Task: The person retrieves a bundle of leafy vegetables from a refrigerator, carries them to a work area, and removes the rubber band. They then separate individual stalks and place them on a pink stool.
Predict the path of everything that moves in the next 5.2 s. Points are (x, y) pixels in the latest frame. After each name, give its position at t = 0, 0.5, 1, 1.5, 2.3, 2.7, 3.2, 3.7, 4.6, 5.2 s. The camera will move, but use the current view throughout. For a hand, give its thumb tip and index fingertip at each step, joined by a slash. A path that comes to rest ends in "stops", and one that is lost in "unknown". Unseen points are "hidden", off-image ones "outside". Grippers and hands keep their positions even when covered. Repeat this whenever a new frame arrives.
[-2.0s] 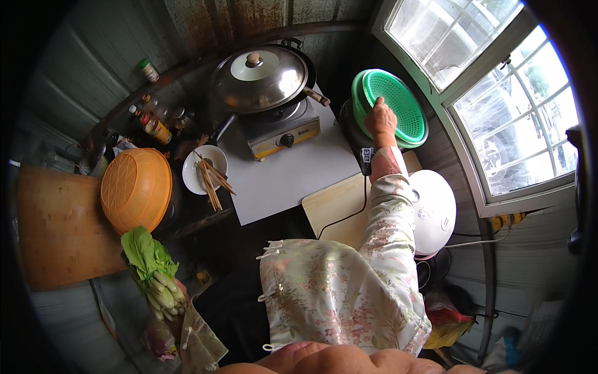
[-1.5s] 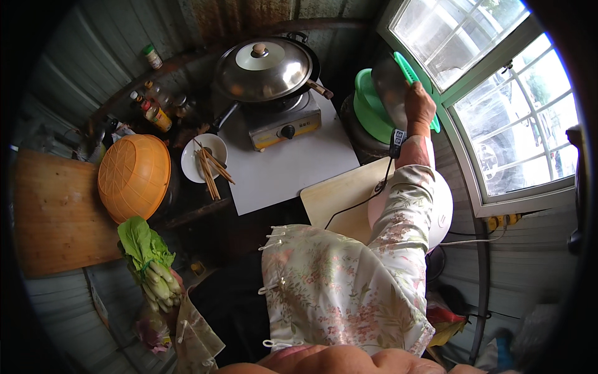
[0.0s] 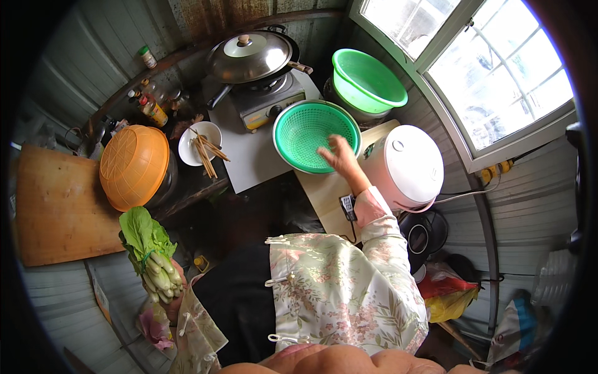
green plastic basin: (368, 82) (367, 77) (326, 56) (101, 257) outside outside outside (120, 373) (114, 347) (93, 349)
right hand: (324, 151)/(333, 140) (374, 94)/(372, 98) (350, 115)/(350, 116) (155, 203)/(151, 197) (146, 353)/(142, 350) (144, 365)/(140, 363) outside (131, 351)/(127, 350) (107, 324)/(108, 323) (93, 326)/(94, 325)

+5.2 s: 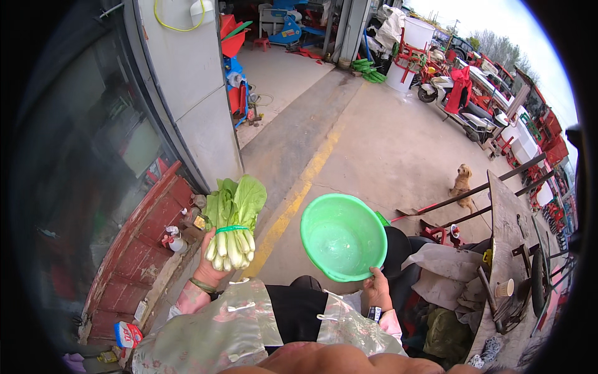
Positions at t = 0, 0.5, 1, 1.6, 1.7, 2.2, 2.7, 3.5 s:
green plastic basin: (343, 237) (339, 146) (331, 105) (315, 63) (305, 57) (302, 47) (280, 32) (263, 25)
bunch of bok choy: (234, 222) (267, 130) (273, 77) (268, 58) (264, 56) (269, 32) (265, 29) (253, 25)
green tie band: (233, 229) (267, 134) (272, 80) (269, 59) (264, 57) (270, 33) (266, 30) (254, 25)
left hand: (212, 228)/(236, 227) (252, 132)/(269, 134) (262, 76)/(274, 79) (262, 61)/(270, 58) (260, 59)/(266, 56) (265, 32)/(270, 33) (266, 32)/(269, 28) (250, 25)/(254, 25)
right hand: (371, 267)/(370, 267) (361, 166)/(362, 168) (351, 115)/(351, 118) (329, 70)/(329, 71) (322, 63)/(322, 64) (316, 48)/(317, 49) (294, 31)/(294, 33) (280, 27)/(280, 29)

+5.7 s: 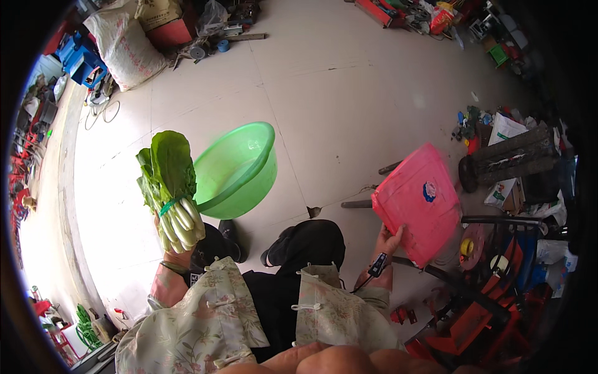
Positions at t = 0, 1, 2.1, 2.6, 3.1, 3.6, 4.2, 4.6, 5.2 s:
green plastic basin: (234, 170) (246, 174) (372, 178) (358, 203) (315, 212) stops
bunch of bok choy: (171, 192) (184, 190) (241, 150) (247, 154) (245, 153) (241, 143) (230, 145) (227, 145) (236, 145)
pink-seated chair with black metal frame: (419, 204) (251, 151) stops
green tie band: (169, 207) (189, 216) (245, 165) (246, 170) (243, 168) (239, 157) (230, 153) (225, 153) (235, 155)
small green leaf piece: hidden hidden hidden hidden hidden hidden (280, 154) (331, 157) hidden
left hand: (190, 219)/(185, 206) (162, 210)/(180, 194) (234, 160)/(241, 156) (230, 163)/(235, 166) (233, 173)/(241, 168) (228, 166)/(241, 164) (216, 162)/(228, 163) (224, 162)/(228, 161) (223, 167)/(238, 163)
right hand: (404, 224)/(402, 217) (330, 150)/(323, 151) (378, 214)/(380, 210) (346, 236)/(353, 234) (311, 171)/(308, 165) (253, 175)/(257, 154) (277, 160)/(288, 145) (330, 163)/(337, 149) (273, 169)/(273, 164)

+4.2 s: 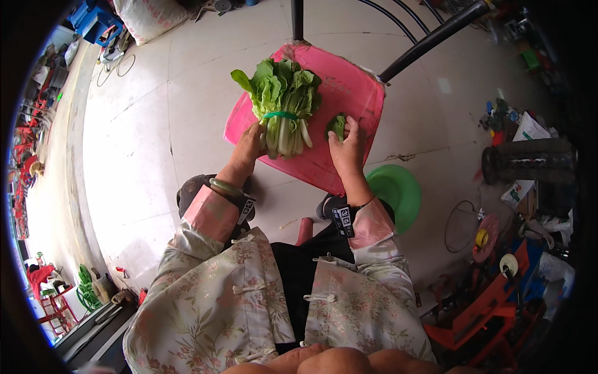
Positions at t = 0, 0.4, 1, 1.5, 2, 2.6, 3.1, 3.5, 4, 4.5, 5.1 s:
bunch of bok choy: (281, 106) (279, 105) (295, 104) (296, 107) (286, 113) (287, 116) (288, 120) (279, 118) (275, 125) (281, 125) (293, 130)
green tie band: (280, 115) (274, 113) (291, 116) (302, 136) (294, 131) (286, 136) (277, 137) (278, 141) (270, 141) (276, 148) (289, 141)
small green leaf piece: (337, 126) (397, 139) hidden hidden hidden hidden hidden hidden hidden hidden hidden
left hand: (262, 123)/(274, 127) (274, 124)/(276, 124) (274, 129)/(293, 127) (289, 144)/(295, 126) (272, 130)/(293, 131) (264, 134)/(283, 123) (257, 131)/(284, 131) (266, 127)/(292, 128) (293, 158)/(281, 149) (272, 133)/(294, 133) (268, 138)/(290, 144)
right hand: (332, 132)/(348, 117) (395, 145)/(404, 130) (337, 140)/(336, 135) (311, 141)/(328, 120) (317, 141)/(321, 129) (321, 136)/(319, 130) (304, 151)/(308, 136) (304, 154)/(309, 137) (299, 153)/(302, 144) (303, 154)/(305, 146) (313, 140)/(316, 137)

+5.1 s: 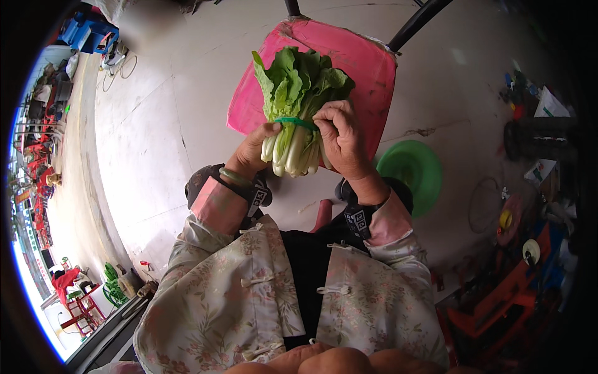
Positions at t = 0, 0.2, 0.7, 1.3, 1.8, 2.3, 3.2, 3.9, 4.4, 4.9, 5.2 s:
bunch of bok choy: (298, 110) (294, 106) (286, 103) (284, 106) (296, 112) (291, 101) (295, 95) (297, 98) (289, 93) (262, 82) (283, 89)
green tie band: (295, 122) (286, 119) (282, 124) (279, 121) (289, 135) (290, 123) (294, 121) (303, 121) (304, 105) (269, 98) (290, 99)
left hand: (272, 121)/(299, 126) (261, 125)/(291, 120) (261, 126)/(292, 123) (247, 117)/(284, 105) (266, 133)/(296, 126) (291, 136)/(301, 116) (305, 134)/(292, 100) (303, 132)/(292, 102) (264, 119)/(290, 106) (238, 102)/(269, 82) (259, 110)/(287, 104)
right hand: (321, 120)/(323, 116) (335, 114)/(341, 110) (305, 150)/(305, 140) (310, 140)/(311, 129) (340, 122)/(342, 119) (314, 127)/(314, 119) (317, 124)/(316, 117) (330, 117)/(329, 115) (364, 103)/(360, 103) (318, 129)/(319, 129) (341, 104)/(329, 104)

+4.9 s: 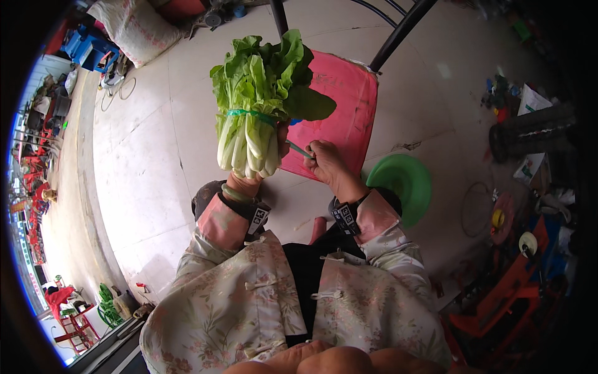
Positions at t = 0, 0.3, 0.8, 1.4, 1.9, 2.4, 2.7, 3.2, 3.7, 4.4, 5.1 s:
bunch of bok choy: (260, 103) (278, 108) (299, 106) (298, 107) (296, 113) stops
green tie band: (264, 119) (283, 119) (300, 125) (301, 126) (329, 130) (344, 140) (352, 147) (346, 170) (318, 212) (318, 198) (338, 178)
left hand: (238, 122)/(266, 103) (258, 128)/(281, 122) (283, 134)/(274, 129) (282, 132)/(280, 127) (313, 168)/(323, 132) (295, 145)/(290, 130) (328, 157)/(314, 123) (297, 151)/(292, 150) (270, 150)/(271, 151) (270, 146)/(272, 149) (276, 146)/(274, 142)
right hand: (310, 146)/(311, 146) (330, 121)/(319, 123) (317, 132)/(319, 113) (313, 132)/(330, 112) (337, 105)/(337, 105) (369, 109)/(354, 98) (361, 113)/(337, 103) (366, 132)/(347, 128) (315, 206)/(303, 200) (306, 202)/(303, 197) (338, 167)/(338, 159)

